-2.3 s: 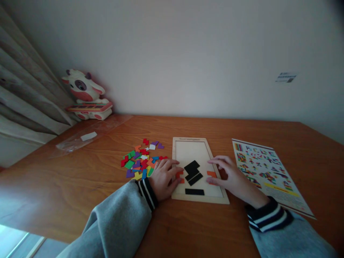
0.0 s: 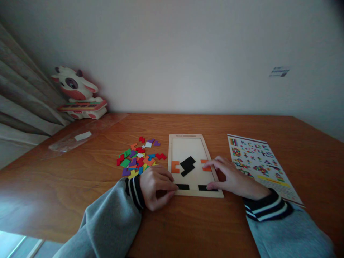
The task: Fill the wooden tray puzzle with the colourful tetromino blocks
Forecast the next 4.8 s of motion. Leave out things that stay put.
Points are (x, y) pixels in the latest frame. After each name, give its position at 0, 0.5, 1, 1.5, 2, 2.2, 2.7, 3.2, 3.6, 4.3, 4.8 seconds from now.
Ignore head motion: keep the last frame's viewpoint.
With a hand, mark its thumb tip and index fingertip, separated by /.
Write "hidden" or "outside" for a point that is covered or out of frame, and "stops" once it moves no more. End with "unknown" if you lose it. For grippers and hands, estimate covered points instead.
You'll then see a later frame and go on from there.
black straight block: (181, 187) (180, 187) (183, 187) (188, 189) (183, 189) stops
small white block: (148, 145) (148, 145) (148, 145) (148, 145) (148, 145) (148, 145) (148, 145) (147, 145) hidden hidden (209, 162)
left hand: (172, 194)/(180, 192) (173, 177)/(181, 172) (178, 200)/(183, 192) (179, 207)/(188, 195) (170, 171)/(177, 166) (159, 162)/(162, 156) (142, 150)/(142, 148) (141, 151)/(142, 150) (139, 149)/(142, 147) (139, 150)/(143, 149) (162, 167)/(168, 163)
right hand: (208, 187)/(204, 168) (204, 171)/(196, 166) (202, 183)/(196, 165) (199, 185)/(194, 167) (202, 174)/(196, 168) (205, 172)/(199, 166) (198, 166)/(193, 165) (150, 148)/(149, 146) (152, 151)/(154, 150) (153, 150)/(153, 146) (208, 162)/(207, 160)

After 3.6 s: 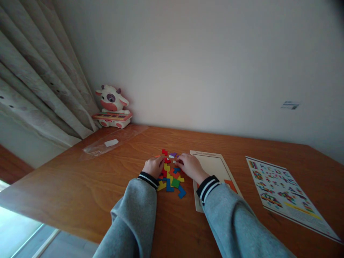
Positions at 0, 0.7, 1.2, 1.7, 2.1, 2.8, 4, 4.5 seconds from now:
small white block: hidden hidden (236, 181) (237, 195) (238, 199) (238, 202) (238, 205) hidden
left hand: (164, 160)/(165, 158) (163, 162)/(166, 161) (193, 180)/(198, 177) (204, 200)/(207, 198) (204, 199)/(208, 199) (208, 203)/(211, 200) (205, 204)/(211, 204) (210, 219)/(211, 202)
right hand: (176, 163)/(177, 163) (178, 162)/(177, 159) (236, 181)/(233, 179) (236, 196)/(234, 195) (236, 200)/(236, 198) (237, 201)/(237, 200) (222, 205)/(224, 200) (224, 214)/(215, 202)

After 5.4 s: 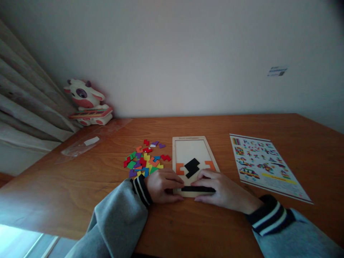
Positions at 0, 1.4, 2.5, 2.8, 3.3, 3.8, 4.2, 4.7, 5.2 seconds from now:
orange U-shaped block: (180, 169) (180, 169) (180, 169) (180, 169) (178, 160) (178, 145) stops
orange U-shaped block: (210, 166) (210, 166) (210, 166) (210, 166) (211, 166) (212, 166) (205, 154) (200, 145) (200, 145)
left hand: (183, 201)/(185, 190) (177, 176)/(182, 171) (180, 179)/(183, 178) (173, 169)/(175, 162) (183, 184)/(186, 173) (181, 178)/(182, 168) (171, 169)/(173, 164) (155, 177)/(154, 160) (153, 175)/(154, 162)
right hand: (197, 200)/(191, 188) (205, 170)/(203, 162) (208, 169)/(207, 174) (209, 170)/(206, 171) (201, 177)/(199, 177) (200, 168)/(203, 170) (211, 164)/(218, 167) (211, 163)/(212, 163) (211, 163)/(212, 163)

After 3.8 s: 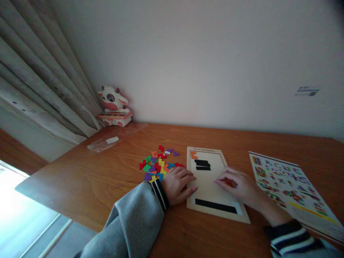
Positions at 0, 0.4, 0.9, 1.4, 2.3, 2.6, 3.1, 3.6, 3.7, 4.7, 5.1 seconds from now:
orange U-shaped block: (230, 182) (221, 168) (217, 157) stops
yellow T-shaped block: hidden hidden (174, 176) (174, 176) (174, 176) (174, 176) (174, 176) (174, 177) (174, 178) (173, 185) (173, 184)
left hand: (196, 189)/(197, 179) (187, 178)/(188, 173) (168, 184)/(168, 166) (167, 181)/(168, 168) (168, 178)/(172, 171) (166, 177)/(169, 174) (166, 178)/(166, 171) (167, 176)/(167, 172) (169, 175)/(168, 172) (166, 161)/(167, 160) (168, 161)/(169, 159)
right hand: (216, 182)/(219, 185) (228, 180)/(235, 184) (228, 179)/(228, 180) (228, 179)/(228, 180) (228, 178)/(227, 180) (228, 178)/(228, 180) (211, 178)/(210, 178) (178, 179)/(180, 177) (178, 179)/(179, 178) (175, 187)/(172, 184) (175, 186)/(170, 180)

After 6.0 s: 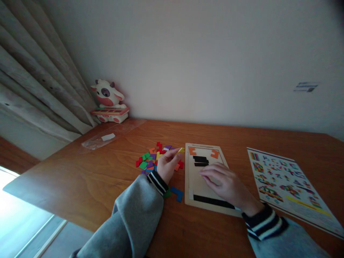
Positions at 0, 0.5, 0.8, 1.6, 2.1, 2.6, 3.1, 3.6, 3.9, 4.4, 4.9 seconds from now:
orange U-shaped block: (192, 150) (192, 150) (192, 150) (192, 150) (192, 150) (192, 150) (192, 150) (192, 150) (192, 151) (197, 161) (198, 167)
orange U-shaped block: (215, 153) (215, 153) (215, 153) (215, 153) (215, 153) (215, 153) (215, 154) (217, 162) (218, 165) (219, 164) (217, 185)
yellow T-shaped block: (180, 150) (202, 192) stops
yellow T-shaped block: hidden hidden (218, 188) (224, 197) (224, 194) (226, 198) stops
left hand: (182, 154)/(181, 150) (198, 198)/(213, 189) (191, 195)/(209, 192) (193, 195)/(206, 193) (194, 193)/(204, 194) (180, 167)/(188, 163) (186, 165)/(189, 157) (201, 172)/(205, 166) (198, 167)/(199, 158) (197, 169)/(200, 166) (200, 170)/(201, 168)
right hand: (205, 177)/(199, 175) (218, 185)/(211, 183) (215, 191)/(208, 188) (221, 193)/(221, 191) (220, 183)/(221, 188) (221, 179)/(219, 181) (217, 162)/(213, 153) (215, 166)/(216, 166) (219, 167)/(214, 160) (224, 165)/(217, 154) (216, 174)/(205, 170)

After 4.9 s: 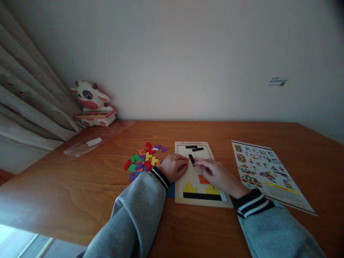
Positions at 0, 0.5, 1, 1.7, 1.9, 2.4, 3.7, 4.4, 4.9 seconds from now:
black straight block: (192, 160) (195, 157) (195, 157) (195, 157) (195, 157) (195, 157) (201, 164) (206, 167) (208, 171)
black straight block: (198, 149) (198, 149) (198, 149) (198, 149) (198, 149) (198, 149) (198, 149) (198, 149) (194, 169)
orange U-shaped block: (187, 164) (189, 171) (189, 180) (189, 183) stops
orange U-shaped block: (204, 179) (206, 171) (206, 174) (206, 178) (206, 178) (208, 180) (212, 187) stops
left hand: (188, 166)/(190, 165) (186, 175)/(194, 168) (187, 179)/(193, 177) (195, 191)/(199, 185) (195, 191)/(200, 183) (193, 189)/(199, 184) (184, 172)/(193, 167) (186, 167)/(192, 163) (186, 169)/(193, 163)
right hand: (203, 169)/(193, 166) (203, 173)/(201, 169) (208, 164)/(202, 164) (202, 176)/(202, 176) (204, 177)/(203, 175) (206, 179)/(204, 177) (205, 168)/(199, 162) (207, 165)/(203, 161) (200, 169)/(196, 162)

